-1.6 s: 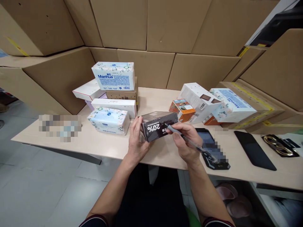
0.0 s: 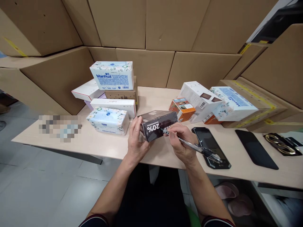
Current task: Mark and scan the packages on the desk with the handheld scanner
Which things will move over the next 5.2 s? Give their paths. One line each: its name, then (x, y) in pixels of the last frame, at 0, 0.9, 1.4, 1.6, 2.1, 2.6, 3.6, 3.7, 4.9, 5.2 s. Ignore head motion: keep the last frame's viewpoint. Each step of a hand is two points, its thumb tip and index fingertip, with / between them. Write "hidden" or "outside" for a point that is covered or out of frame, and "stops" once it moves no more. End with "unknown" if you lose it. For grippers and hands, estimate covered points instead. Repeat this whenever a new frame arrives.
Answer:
pen: (192, 146) (184, 139) (175, 136) stops
black handheld scanner: (212, 148) (212, 148) (212, 148) (206, 143) (205, 143) (198, 134) (200, 134) (201, 134) (185, 129) (184, 129)
left hand: (154, 135)/(140, 117) (152, 134)/(141, 117) (152, 134)/(141, 117) (152, 134)/(141, 118) (152, 134)/(142, 117) (151, 134)/(141, 117) (152, 134)/(140, 116) (153, 133)/(140, 116) (161, 133)/(171, 128) (162, 134)/(171, 129)
right hand: (169, 133)/(168, 133) (186, 137)/(181, 128) (186, 135)/(194, 126) (193, 145)/(213, 135) (198, 145)/(212, 136) (189, 141)/(203, 129) (186, 142)/(196, 133) (186, 142)/(197, 133) (172, 139)/(188, 127) (172, 139)/(188, 127)

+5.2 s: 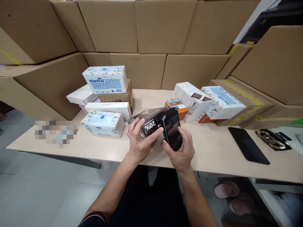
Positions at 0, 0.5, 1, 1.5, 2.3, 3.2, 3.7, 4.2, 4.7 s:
dark brown 20% box: (151, 121) (150, 122) (147, 123) (147, 124) (149, 123) (155, 111) (152, 111) (153, 105) (158, 103)
black handheld scanner: (172, 129) (171, 131) (171, 131) (173, 131) (201, 140) (204, 143) stops
Manhua tissue pack: (103, 124) (103, 124) (103, 124) (103, 124) (103, 124) (103, 124) (103, 124) (103, 124) (132, 130)
left hand: (156, 135)/(162, 129) (146, 134)/(151, 127) (144, 135)/(146, 127) (146, 136)/(145, 128) (147, 136)/(140, 126) (148, 137)/(139, 120) (149, 139)/(149, 124) (124, 132)/(110, 123) (131, 132)/(129, 124)
right hand: (164, 140)/(179, 127) (163, 140)/(179, 128) (162, 139)/(178, 129) (164, 139)/(180, 128) (194, 142)/(206, 132) (160, 123)/(174, 105) (157, 119)/(165, 105) (157, 111)/(165, 99) (151, 128)/(148, 126)

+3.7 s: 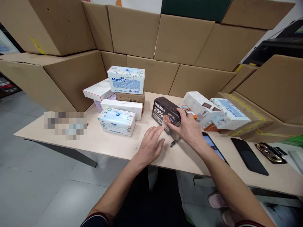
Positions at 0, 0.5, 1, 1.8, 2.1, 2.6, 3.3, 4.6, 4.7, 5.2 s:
dark brown 20% box: (167, 113) (169, 108) (173, 107) stops
pen: (176, 141) (176, 141) (176, 141) (176, 141) (176, 141) (176, 141) (181, 140) (198, 127) (192, 128) (194, 126)
Manhua tissue pack: (117, 122) (117, 122) (145, 130) (158, 131) (159, 132) (160, 133) (162, 137) stops
left hand: (163, 140)/(165, 126) (139, 130)/(132, 120) (146, 132)/(144, 124) (140, 132)/(140, 128) (139, 130)/(140, 128) (144, 136)/(137, 124) (149, 140)/(152, 132) (153, 141)/(156, 134) stops
right hand: (169, 123)/(178, 110) (170, 114)/(179, 105) (164, 130)/(160, 128) (175, 129)/(172, 124) (177, 125)/(173, 126) (180, 126)/(175, 127) (187, 139)/(179, 138) (189, 124)/(186, 128) (182, 126)/(178, 129) (182, 124)/(178, 128)

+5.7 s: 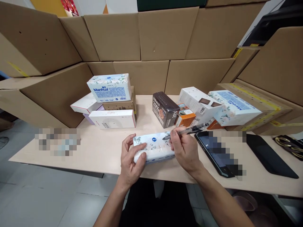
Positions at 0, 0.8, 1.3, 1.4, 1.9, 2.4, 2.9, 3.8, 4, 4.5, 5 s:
pen: (186, 132) (212, 138) (178, 148) stops
black handheld scanner: (217, 154) (217, 154) (217, 154) (217, 154) (220, 154) (214, 149) (213, 167) (186, 163) (185, 163) (186, 162) (211, 155)
left hand: (143, 152)/(146, 145) (141, 151)/(145, 145) (141, 151)/(144, 145) (142, 151)/(144, 145) (143, 152)/(140, 139) (136, 179)/(129, 170) (188, 189)/(190, 170) (179, 185)/(169, 159) (177, 185)/(168, 159) (172, 187)/(164, 167) (139, 163)/(123, 140)
right hand: (172, 131)/(171, 138) (192, 132)/(188, 132) (180, 147)/(173, 142) (180, 145)/(172, 140) (218, 166)/(242, 151) (213, 161)/(227, 147) (208, 185)/(236, 169) (181, 181)/(207, 166) (181, 181)/(205, 165) (181, 178)/(206, 164) (202, 169)/(230, 156)

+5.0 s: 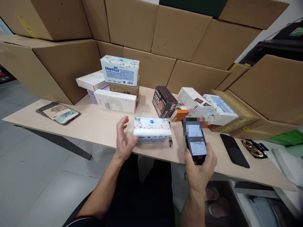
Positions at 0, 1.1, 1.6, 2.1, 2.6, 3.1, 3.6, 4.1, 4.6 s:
Manhua tissue pack: (152, 129) (163, 139) (195, 116) (224, 95) stops
Manhua tissue pack: (120, 70) (120, 70) (120, 70) (120, 70) (120, 70) (121, 69) (135, 102) (150, 126) (151, 128)
left hand: (137, 136)/(126, 117) (148, 149)/(139, 116) (141, 133)/(137, 120) (134, 116)/(129, 103) (137, 75)/(125, 62) (121, 76)/(114, 70) (110, 103)/(114, 91) (132, 122)/(129, 116) (135, 131)/(129, 116)
right hand: (186, 150)/(208, 142) (172, 148)/(185, 127) unknown

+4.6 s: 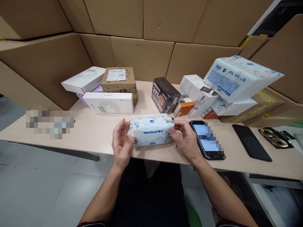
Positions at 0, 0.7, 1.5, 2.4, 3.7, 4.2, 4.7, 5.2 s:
pen: (174, 134) (174, 134) (174, 134) (174, 125) (171, 125) (203, 142) (180, 136) (179, 136)
Manhua tissue pack: (151, 130) (152, 131) (153, 135) (152, 136) (150, 136) (155, 136) stops
left hand: (134, 137)/(125, 120) (130, 133)/(132, 123) (142, 144)/(144, 134) (152, 148)/(154, 140) (151, 146)/(154, 142) (149, 145)/(153, 141) (149, 144)/(150, 138) (148, 143)/(150, 138)
right hand: (170, 129)/(171, 124) (170, 130)/(169, 123) (171, 135)/(171, 121) (169, 117)/(164, 117) (157, 122)/(160, 126) (189, 126)/(190, 121) (184, 134)/(178, 125) (196, 147)/(215, 134)

